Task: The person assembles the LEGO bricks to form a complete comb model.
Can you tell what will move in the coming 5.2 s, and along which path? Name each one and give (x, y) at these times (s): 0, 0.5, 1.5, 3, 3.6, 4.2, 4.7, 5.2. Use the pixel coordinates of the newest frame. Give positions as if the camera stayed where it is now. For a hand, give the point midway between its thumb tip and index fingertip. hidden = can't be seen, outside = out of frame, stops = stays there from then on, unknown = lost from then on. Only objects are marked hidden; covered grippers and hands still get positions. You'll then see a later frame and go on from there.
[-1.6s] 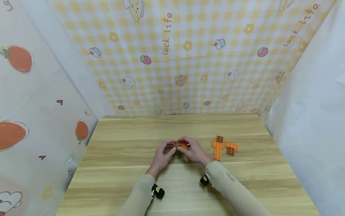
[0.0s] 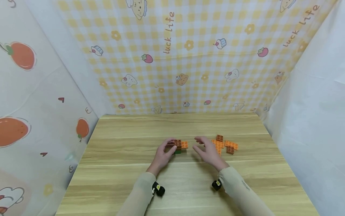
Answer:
orange flat LEGO plate: (218, 151) (218, 151) (218, 152) (213, 149) (207, 146) (201, 143) (195, 142) (190, 141)
right hand: (192, 143) (205, 146) (215, 151) (213, 152) (207, 147) (200, 144) (193, 142) (189, 142)

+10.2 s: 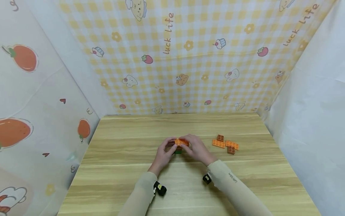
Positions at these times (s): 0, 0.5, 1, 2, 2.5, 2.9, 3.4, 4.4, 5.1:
brown square LEGO brick: (231, 150) (231, 150) (231, 150) (231, 150) (231, 150) (231, 152) (231, 152) (225, 148) (216, 145)
right hand: (178, 143) (177, 142) (183, 141) (222, 147) (227, 151) (227, 154) (228, 154) (223, 148) (213, 145)

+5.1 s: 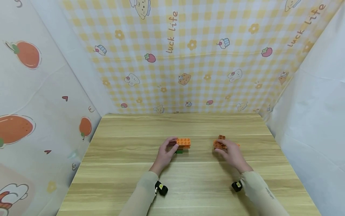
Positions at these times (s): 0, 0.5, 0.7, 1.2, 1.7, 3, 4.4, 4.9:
brown square LEGO brick: (218, 145) (208, 139) (205, 137) (195, 135) (187, 137) (181, 140) stops
right hand: (215, 146) (206, 139) (202, 138) (193, 136) (184, 138) (178, 141) stops

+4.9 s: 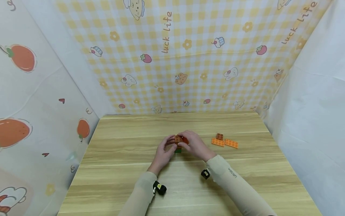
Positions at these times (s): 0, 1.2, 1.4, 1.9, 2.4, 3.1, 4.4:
right hand: (176, 140) (176, 139) (176, 139) (176, 140) (176, 140) (176, 139) (224, 139)

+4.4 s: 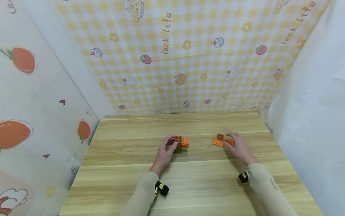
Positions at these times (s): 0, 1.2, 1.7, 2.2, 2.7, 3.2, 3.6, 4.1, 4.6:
orange flat LEGO plate: (231, 142) (231, 143) (232, 143) (231, 140) (224, 139) (215, 138) (207, 136) (199, 135) (195, 135)
right hand: (225, 140) (230, 144) (231, 144) (229, 141) (223, 140) (212, 139) (205, 137) (197, 135) (192, 136)

